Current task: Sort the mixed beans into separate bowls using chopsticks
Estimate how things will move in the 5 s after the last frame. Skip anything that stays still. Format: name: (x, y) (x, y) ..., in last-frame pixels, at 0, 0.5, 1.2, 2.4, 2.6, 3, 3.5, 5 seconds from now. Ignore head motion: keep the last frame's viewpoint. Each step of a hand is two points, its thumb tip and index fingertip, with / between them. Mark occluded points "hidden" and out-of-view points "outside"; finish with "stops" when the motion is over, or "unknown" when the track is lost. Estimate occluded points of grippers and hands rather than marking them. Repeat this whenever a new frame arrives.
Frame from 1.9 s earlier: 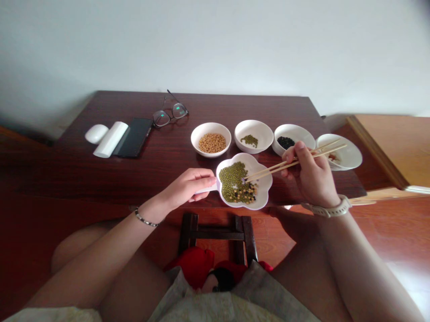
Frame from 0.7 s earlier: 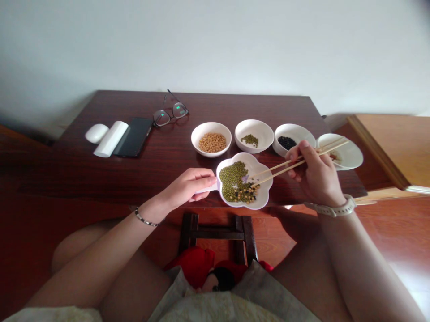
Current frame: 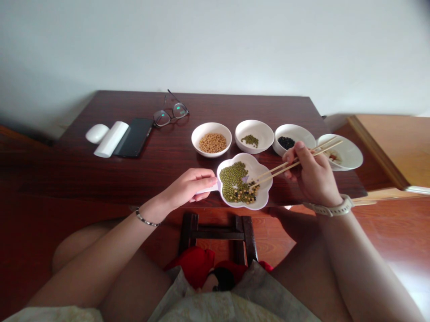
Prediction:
pair of wooden chopsticks: (295, 162) (299, 161) (302, 161) (306, 163) (303, 163) (307, 161) (352, 145) (283, 169)
small black bean: hidden hidden hidden hidden hidden (253, 184) (283, 142) hidden
right hand: (299, 141)/(290, 162) (301, 140)/(293, 163) (305, 139)/(297, 162) (306, 143)/(295, 165) (304, 143)/(295, 165) (314, 138)/(304, 162) (386, 129)/(355, 146) (288, 147)/(279, 169)

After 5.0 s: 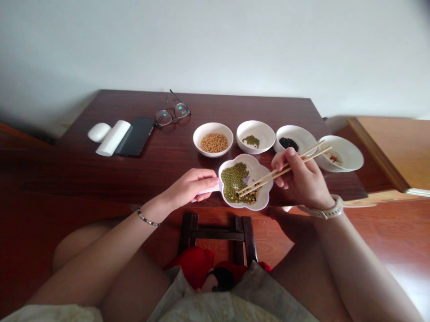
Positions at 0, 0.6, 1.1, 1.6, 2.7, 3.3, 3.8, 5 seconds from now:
right hand: (289, 148)/(280, 170) (285, 149)/(277, 171) (282, 152)/(274, 172) (285, 148)/(278, 170) (282, 149)/(275, 171) (279, 154)/(273, 175) (280, 153)/(274, 173) (280, 151)/(275, 171)

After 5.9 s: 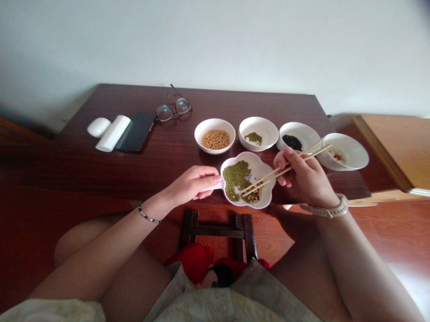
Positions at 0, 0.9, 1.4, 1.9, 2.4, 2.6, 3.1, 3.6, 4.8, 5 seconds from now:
pair of wooden chopsticks: (285, 168) (307, 156) (365, 141) (335, 146) (284, 166) (282, 167) (281, 171) stops
small black bean: (241, 195) (258, 172) (292, 138) hidden hidden hidden hidden hidden hidden hidden
right hand: (287, 147)/(281, 168) (316, 132)/(313, 152) (388, 128)/(364, 139) (350, 125)/(335, 144) (286, 146)/(283, 164) (283, 148)/(280, 165) (283, 151)/(277, 170) stops

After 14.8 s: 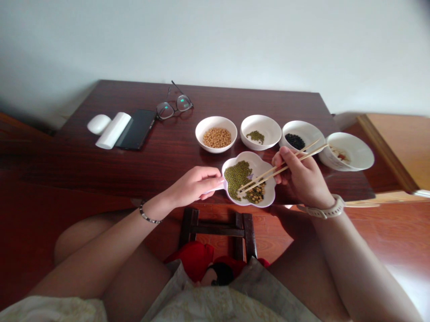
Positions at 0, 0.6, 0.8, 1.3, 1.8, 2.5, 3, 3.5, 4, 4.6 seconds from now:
right hand: (282, 147)/(276, 167) (281, 147)/(276, 167) (282, 147)/(276, 167) (282, 146)/(276, 167) (287, 145)/(282, 164) (288, 145)/(282, 165) (284, 149)/(280, 168) (286, 147)/(284, 165) (290, 142)/(293, 161) (288, 143)/(291, 161)

